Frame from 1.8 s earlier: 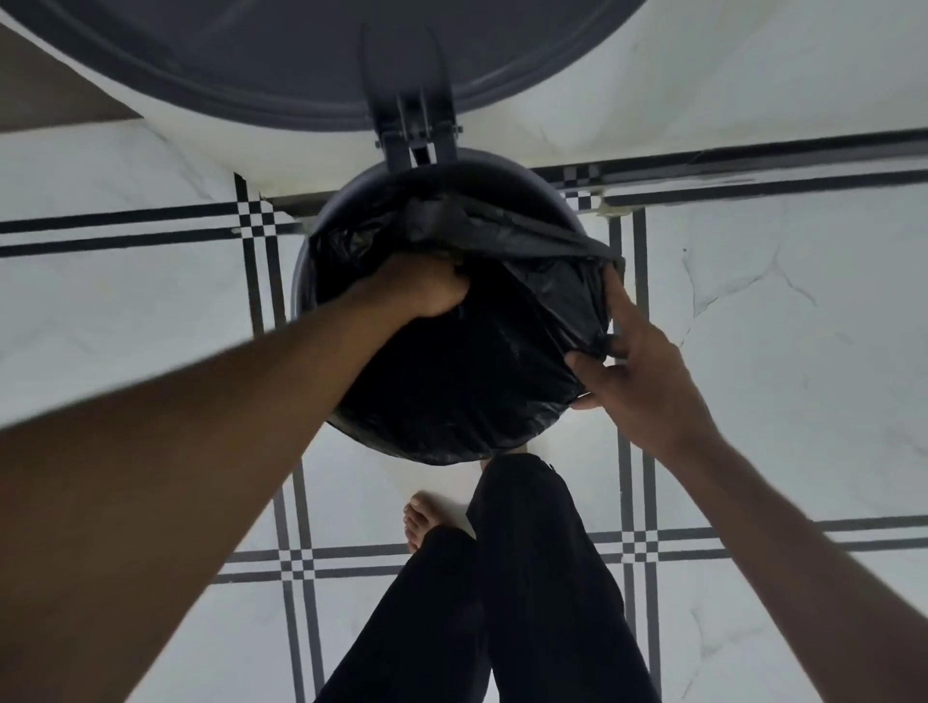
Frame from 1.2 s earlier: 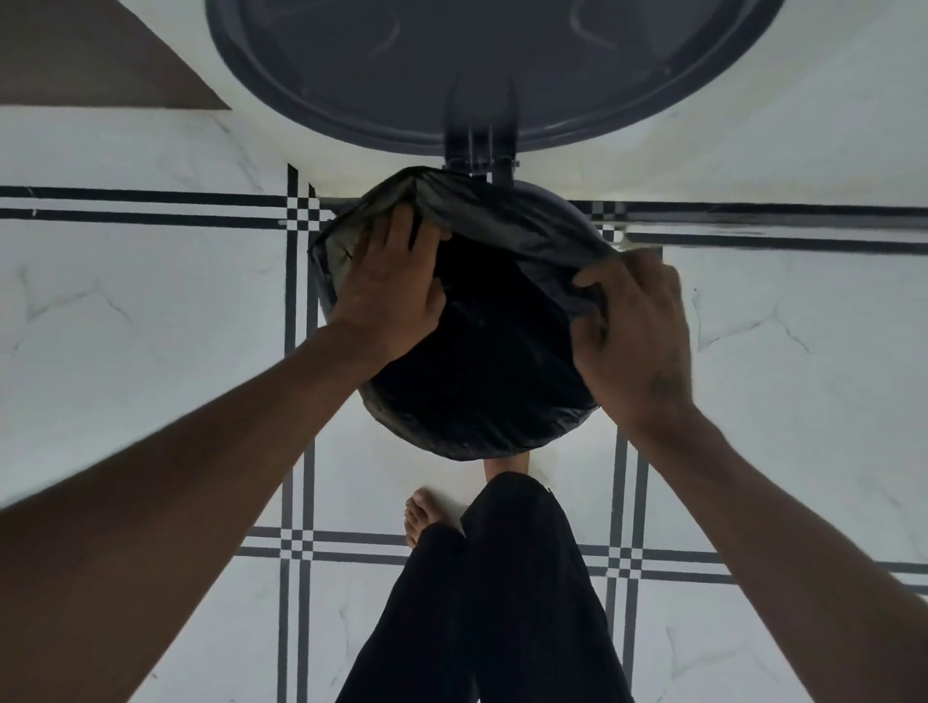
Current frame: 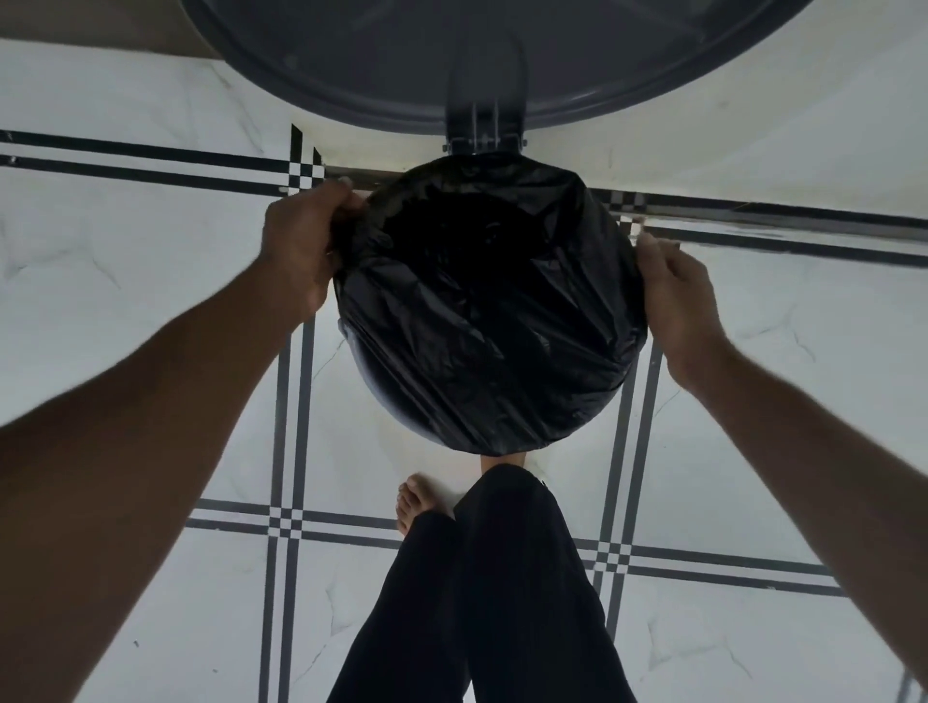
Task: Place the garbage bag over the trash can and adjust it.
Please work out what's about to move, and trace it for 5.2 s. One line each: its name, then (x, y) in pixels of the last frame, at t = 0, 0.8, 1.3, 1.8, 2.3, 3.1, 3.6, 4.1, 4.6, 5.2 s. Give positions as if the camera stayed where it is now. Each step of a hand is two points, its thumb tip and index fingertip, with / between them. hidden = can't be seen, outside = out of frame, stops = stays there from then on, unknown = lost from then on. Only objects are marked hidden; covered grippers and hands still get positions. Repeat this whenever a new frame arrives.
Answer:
black garbage bag: (490, 302) (498, 304) (503, 304) (503, 302) (502, 301) (484, 306) (485, 304) (485, 301) (500, 307) (510, 302)
left hand: (359, 191)/(364, 202) (359, 359)/(348, 354) (381, 393)/(390, 375) (408, 423)/(409, 405) (421, 373)/(429, 338) (531, 336)/(510, 307) (526, 264)/(510, 260) (508, 351)/(479, 308) (569, 250)/(557, 250) (391, 407)/(382, 388)
right hand: (645, 238)/(629, 286) (642, 284)/(632, 293) (644, 286)/(632, 292) (643, 286)/(631, 294) (637, 340)/(647, 277) (634, 349)/(640, 288) (636, 350)/(637, 293) (635, 346)/(635, 288) (641, 345)/(637, 290) (679, 328)/(678, 322)

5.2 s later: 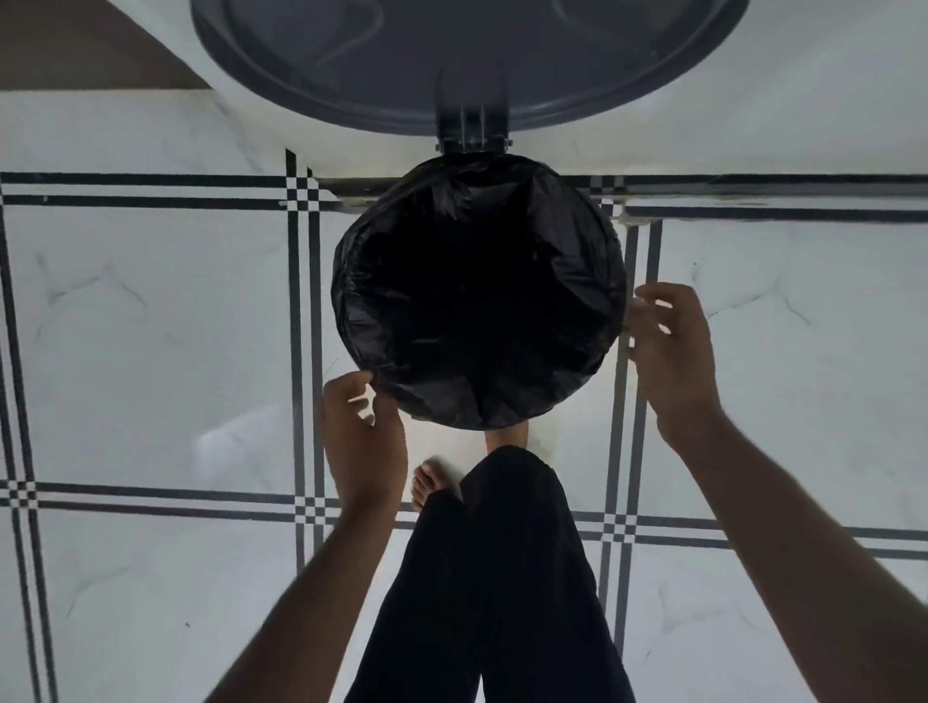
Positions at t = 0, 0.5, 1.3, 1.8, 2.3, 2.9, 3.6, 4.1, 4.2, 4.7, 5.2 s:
left hand: (379, 392)/(370, 376) (391, 397)/(401, 384) (391, 392)/(404, 385) (359, 376)/(386, 384) (381, 212)/(389, 220) (398, 163)/(378, 209) (333, 233)/(353, 231) (331, 250)/(364, 276) (334, 250)/(358, 284) (320, 247)/(369, 279) (335, 316)/(364, 325)
right hand: (634, 301)/(635, 296) (631, 258)/(617, 285) (593, 365)/(535, 382) (638, 359)/(633, 357) (584, 204)/(573, 209) (532, 163)/(520, 167) (567, 160)/(571, 161) (596, 210)/(581, 233) (606, 197)/(585, 233) (624, 183)/(599, 242) (642, 316)/(601, 331)

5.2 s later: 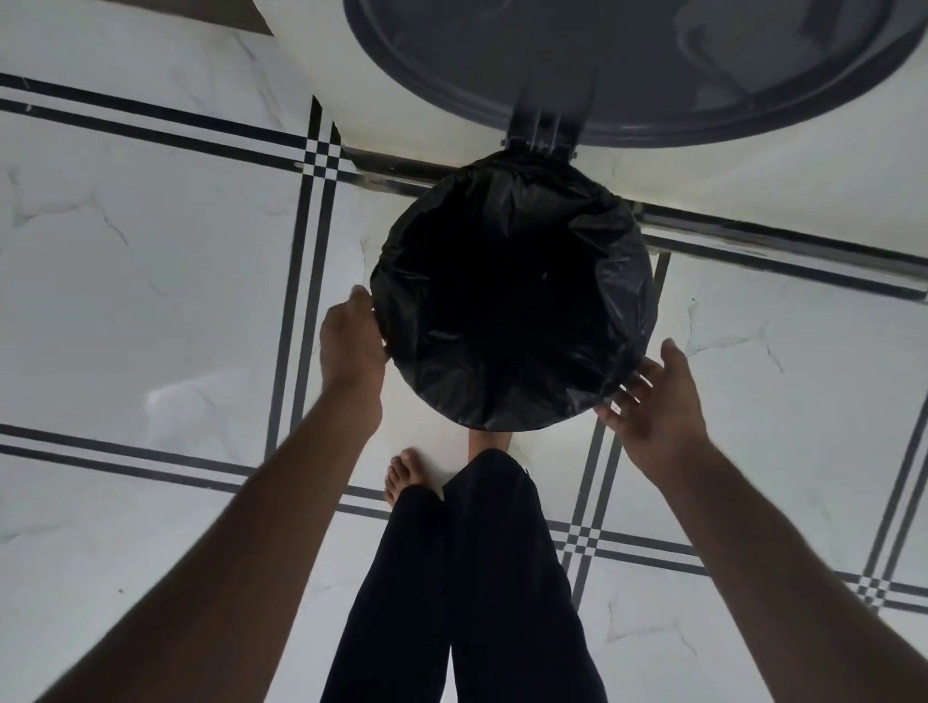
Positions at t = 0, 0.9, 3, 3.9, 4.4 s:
black garbage bag: (513, 288) (512, 291) (488, 297) (500, 295) (516, 294)
left hand: (364, 294)/(389, 308) (348, 340)/(394, 357) (525, 299)/(507, 292) (532, 360)/(509, 336) (496, 338)/(517, 330)
right hand: (661, 344)/(617, 352) (649, 348)/(618, 360) (619, 349)/(650, 281) (618, 347)/(653, 275) (657, 330)/(686, 294)

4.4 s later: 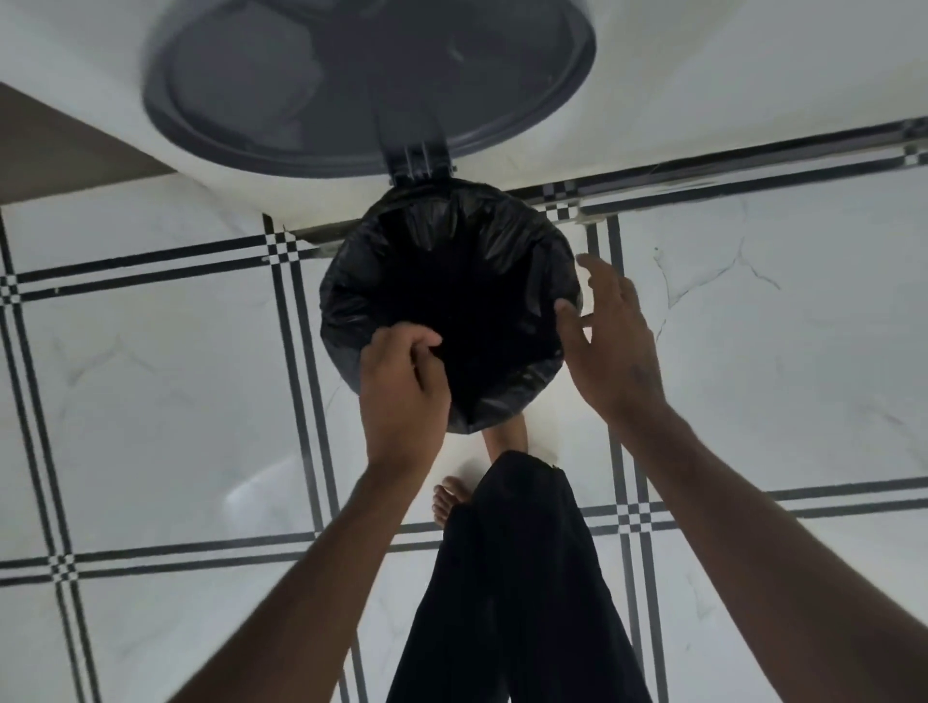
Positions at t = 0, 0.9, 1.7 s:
left hand: (417, 351)/(435, 338) (335, 406)/(366, 423) (329, 412)/(368, 410)
right hand: (565, 295)/(584, 252) (546, 363)/(529, 372) (567, 365)/(553, 375)

